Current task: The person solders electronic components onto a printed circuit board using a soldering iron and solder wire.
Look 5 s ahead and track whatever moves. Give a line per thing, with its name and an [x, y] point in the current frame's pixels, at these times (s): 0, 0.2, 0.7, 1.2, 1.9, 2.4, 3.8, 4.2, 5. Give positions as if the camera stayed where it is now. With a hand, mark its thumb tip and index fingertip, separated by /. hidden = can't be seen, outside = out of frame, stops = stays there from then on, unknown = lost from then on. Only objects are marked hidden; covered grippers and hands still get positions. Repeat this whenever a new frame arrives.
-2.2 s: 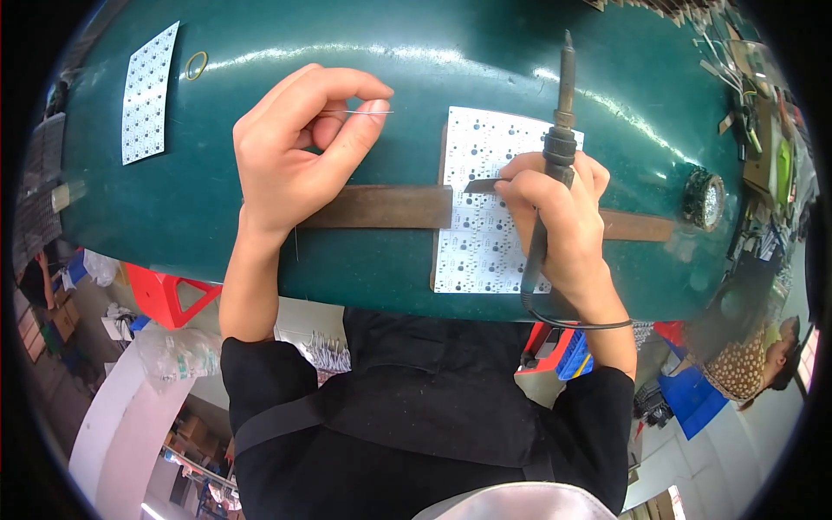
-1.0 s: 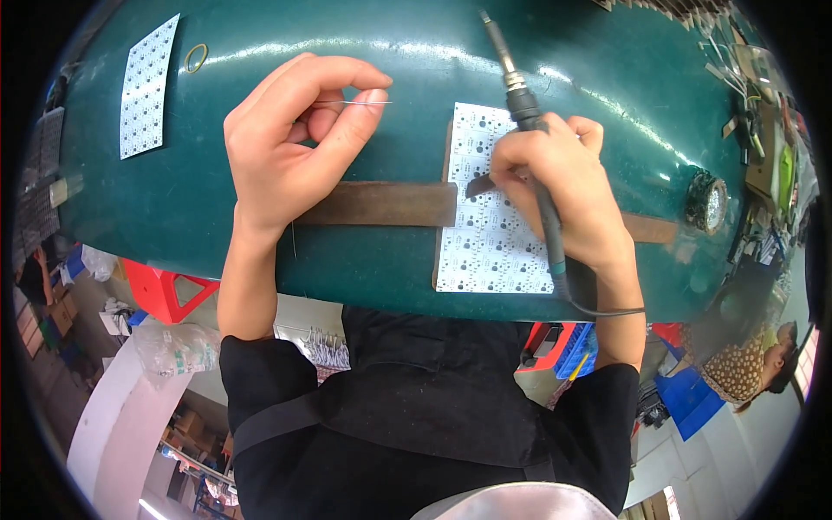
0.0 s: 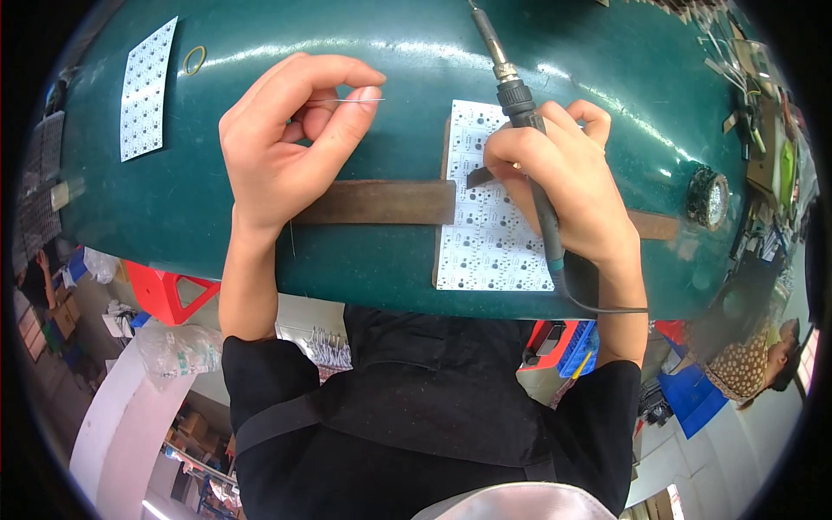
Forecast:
soldering iron: [524, 114] [524, 115] [530, 152] [555, 115] [719, 215] [589, 219] [555, 229] [547, 230] [654, 271]
thin solder wire: [342, 100] [341, 99] [346, 98] [354, 96] [308, 53] [490, 101] [482, 145] stops
thin flat metal blade: [485, 175] [485, 176] [484, 203] [486, 160] [681, 175] stops
left hand: [366, 95]/[368, 77] [366, 94]/[368, 77] [367, 91]/[370, 75] [353, 96]/[358, 84] [317, 56]/[329, 56] [500, 112]/[501, 88] [476, 145]/[479, 133] [478, 147]/[482, 135] [466, 155]/[474, 146]
right hand: [505, 174]/[493, 161] [507, 174]/[491, 161] [509, 212]/[492, 197] [517, 173]/[508, 150] [723, 204]/[733, 190] [583, 223]/[599, 200] [549, 234]/[568, 217] [539, 233]/[557, 216] [646, 270]/[663, 259]

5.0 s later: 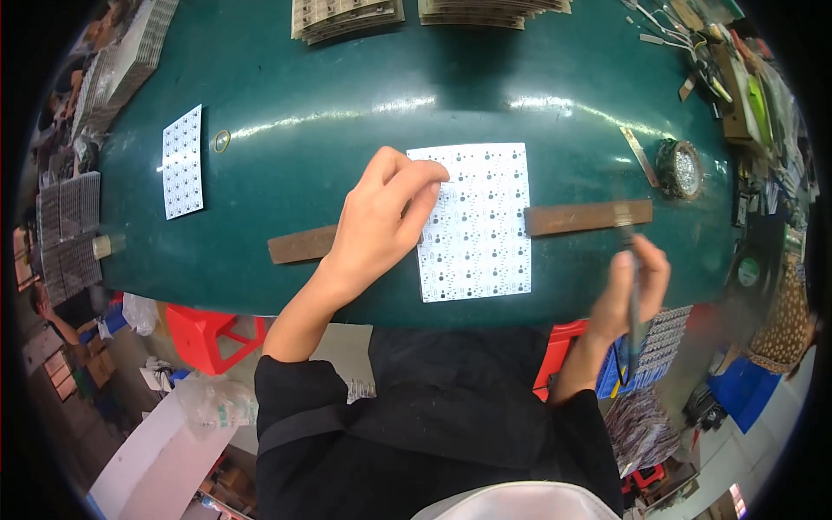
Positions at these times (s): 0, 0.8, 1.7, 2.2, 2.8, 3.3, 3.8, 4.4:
soldering iron: [629, 253] [503, 243] [504, 258] [507, 277] [505, 289] [505, 294] [559, 286] [514, 305]
thin solder wire: [438, 183] [436, 181] [441, 198] [445, 213] [447, 222] [445, 234] [435, 233] [449, 236]
left hand: [426, 190]/[430, 182] [435, 187]/[431, 179] [439, 203]/[437, 194] [444, 216]/[441, 207] [441, 224]/[441, 216] [441, 237]/[444, 231] [431, 237]/[433, 230] [438, 243]/[440, 240]
right hand: [621, 254]/[636, 239] [493, 240]/[508, 226] [495, 256]/[510, 245] [500, 277]/[511, 265] [500, 289]/[511, 278] [498, 295]/[509, 282] [557, 285]/[567, 272] [510, 305]/[522, 295]

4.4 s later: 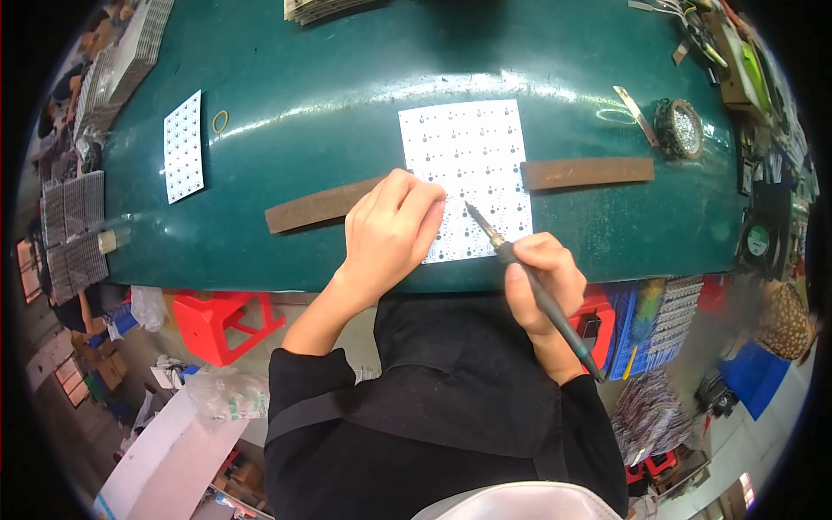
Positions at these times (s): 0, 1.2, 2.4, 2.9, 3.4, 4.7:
soldering iron: [516, 264] [509, 284] [508, 300] [507, 303] [521, 307] [599, 163]
thin solder wire: [446, 196] [452, 221] [453, 239] [448, 249] [456, 252] [545, 155]
left hand: [435, 204]/[436, 200] [441, 228]/[443, 222] [443, 246]/[445, 239] [447, 251]/[446, 244] [442, 267]/[452, 257] [560, 161]/[554, 160]
right hand: [512, 264]/[524, 252] [505, 279]/[517, 272] [503, 294]/[513, 286] [500, 299]/[511, 290] [518, 305]/[528, 296] [568, 159]/[575, 151]

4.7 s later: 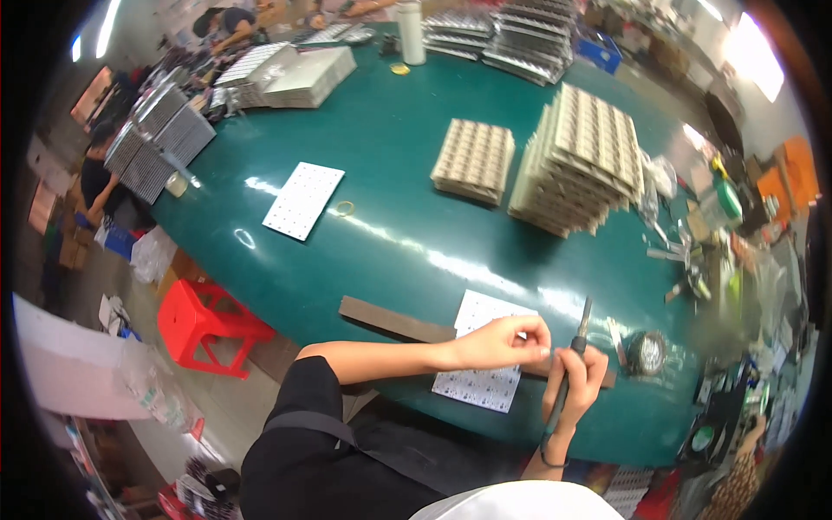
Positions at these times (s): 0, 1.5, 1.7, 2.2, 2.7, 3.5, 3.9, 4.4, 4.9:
soldering iron: [573, 361] [526, 368] [525, 369] [521, 371] [625, 404] [517, 384] [516, 396] [512, 395] [619, 407]
thin solder wire: [542, 348] [495, 318] [494, 321] [501, 324] [499, 326] [493, 333] [490, 335] [492, 349] [492, 324]
left hand: [550, 354]/[547, 353] [493, 320]/[492, 314] [492, 322]/[492, 315] [494, 325]/[496, 321] [486, 329]/[491, 324] [490, 336]/[490, 332] [486, 341]/[487, 336] [487, 350]/[486, 345] [488, 329]/[494, 322]
right hand: [555, 356]/[561, 351] [519, 364]/[532, 360] [520, 368]/[533, 364] [515, 368]/[528, 365] [627, 388]/[639, 389] [512, 380]/[525, 377] [511, 392]/[523, 390] [509, 393]/[521, 389] [615, 389]/[630, 384]

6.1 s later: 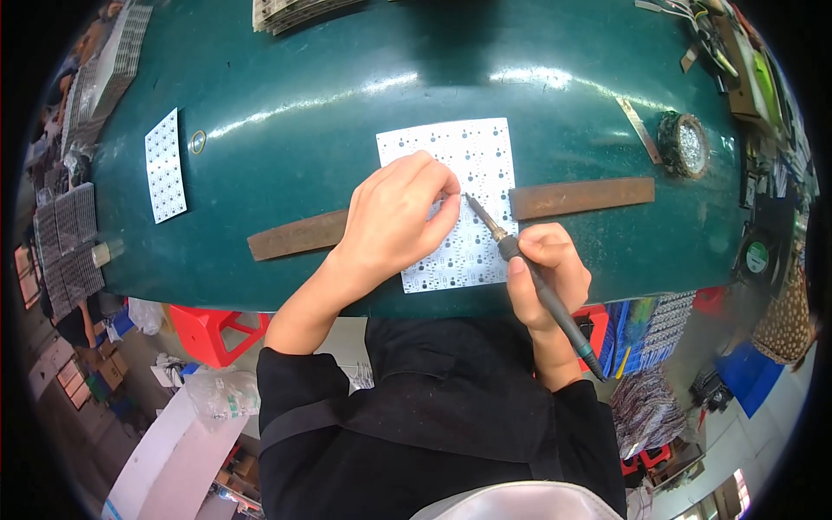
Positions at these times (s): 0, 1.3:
soldering iron: [519, 260] [520, 279]
thin solder wire: [454, 195] [452, 217]
left hand: [448, 196]/[444, 191] [449, 223]/[448, 216]
right hand: [511, 256]/[527, 252] [510, 276]/[527, 268]

